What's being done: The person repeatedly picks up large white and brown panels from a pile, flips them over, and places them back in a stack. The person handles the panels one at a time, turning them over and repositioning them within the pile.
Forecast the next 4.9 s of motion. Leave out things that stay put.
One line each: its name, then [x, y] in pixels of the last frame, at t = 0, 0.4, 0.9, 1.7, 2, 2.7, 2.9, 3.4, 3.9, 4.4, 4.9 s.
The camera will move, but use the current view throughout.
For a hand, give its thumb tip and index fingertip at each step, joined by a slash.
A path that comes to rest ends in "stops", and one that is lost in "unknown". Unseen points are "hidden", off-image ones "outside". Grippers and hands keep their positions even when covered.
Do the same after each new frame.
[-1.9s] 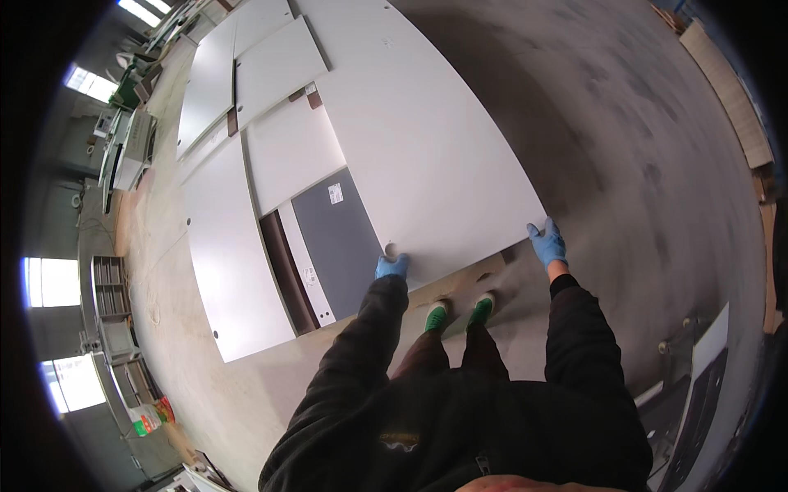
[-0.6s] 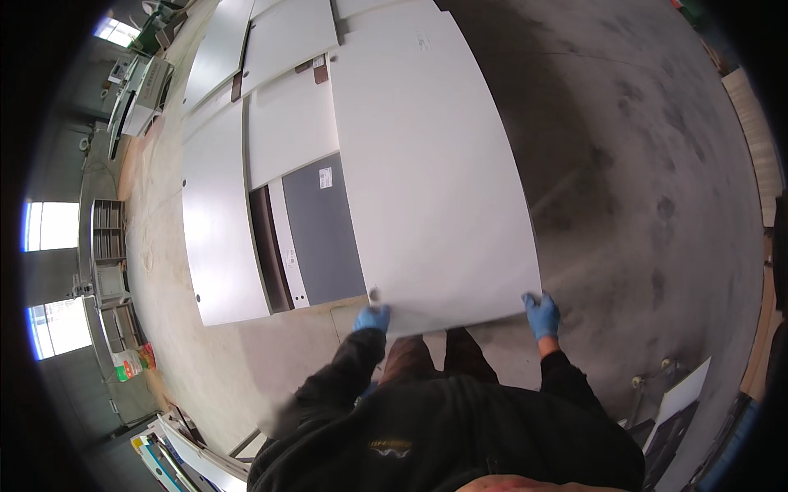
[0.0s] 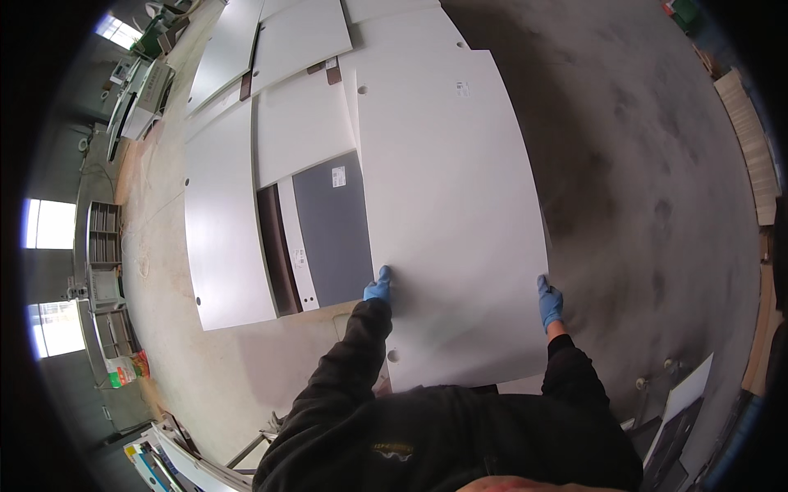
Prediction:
large white panel with hinge holes: [453, 209] [454, 236] [475, 378] outside outside outside outside [190, 488] [201, 487] [234, 481] outside
left hand: [383, 264]/[378, 282] [371, 264]/[370, 281] [380, 306]/[381, 310] [359, 397]/[369, 400] [337, 420]/[345, 424] outside outside [197, 462]/[201, 462] [194, 466]/[195, 459] [203, 465]/[200, 460] [199, 471]/[196, 466]
right hand: [539, 274]/[540, 279] [536, 322]/[533, 331] [490, 460]/[482, 457] outside outside/[268, 490] outside outside [179, 489]/[175, 480] [190, 488]/[186, 481] outside/[209, 489] outside

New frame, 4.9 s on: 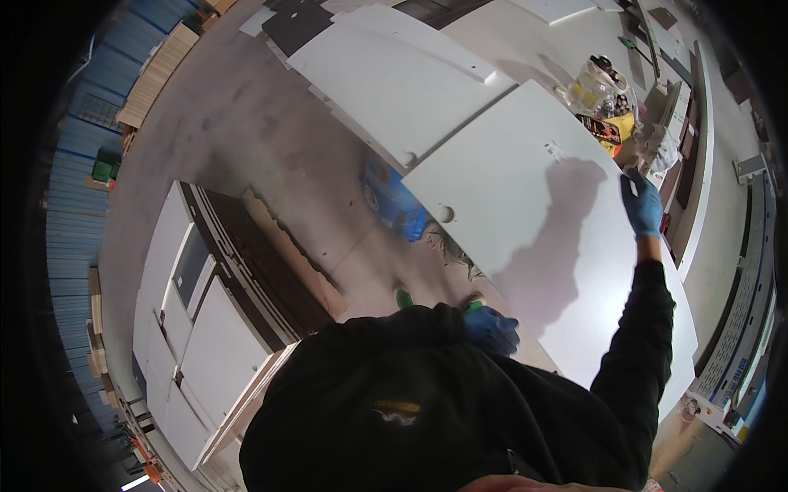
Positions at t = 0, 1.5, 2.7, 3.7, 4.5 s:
large white panel with hinge holes: [560, 252] [254, 204] stops
left hand: [513, 326]/[505, 339] [364, 299]/[365, 300] [368, 294]/[357, 296] [293, 302]/[292, 303] [210, 238]/[216, 239]
right hand: [626, 178]/[631, 171] [457, 85]/[463, 68] [541, 80]/[546, 76] [322, 170]/[328, 162] [233, 142]/[236, 139]

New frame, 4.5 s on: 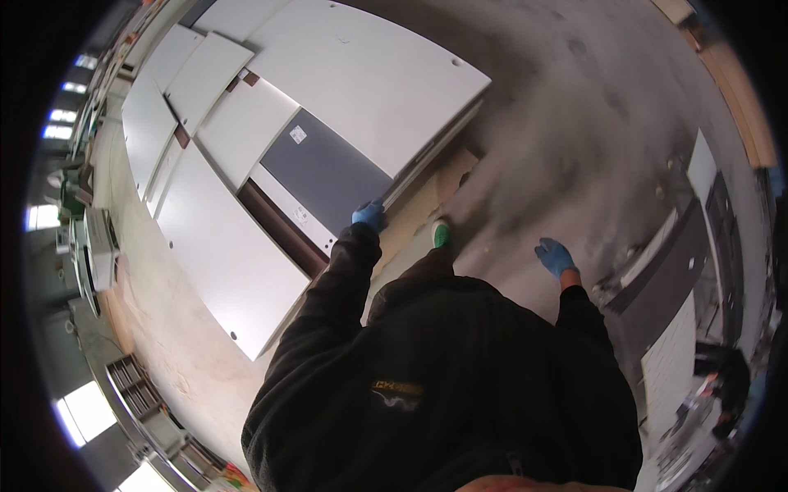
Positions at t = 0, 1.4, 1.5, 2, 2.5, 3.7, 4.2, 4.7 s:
long white panel with hinge holes: [359, 74] [357, 55] [359, 54] [368, 59] [393, 77] [436, 129] [444, 140] [428, 137]
left hand: [378, 198]/[380, 199] [407, 153]/[387, 174] [414, 152]/[387, 173] [443, 182]/[427, 197] [435, 201]/[437, 224] [470, 315]/[474, 326] [558, 296]/[563, 292] [548, 296]/[553, 296]
right hand: [536, 245]/[542, 237] [474, 85]/[479, 92] [476, 84]/[482, 91] [509, 107]/[512, 112] [523, 125]/[522, 128] [515, 150]/[509, 159] [508, 140]/[518, 145] [383, 78]/[373, 69]

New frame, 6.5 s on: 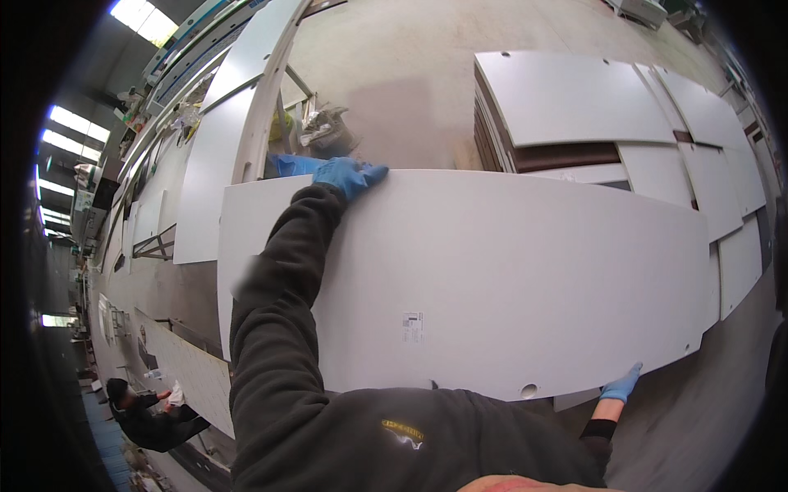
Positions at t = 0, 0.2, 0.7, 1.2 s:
long white panel with hinge holes: [486, 283] [427, 221] [303, 123] [298, 62]
left hand: [384, 171]/[360, 178] [296, 127]/[281, 146] [186, 150]/[181, 176] [195, 146]/[190, 171]
right hand: [640, 362]/[626, 348] [641, 295]/[623, 280] [501, 76]/[485, 77] [387, 3]/[386, 11]

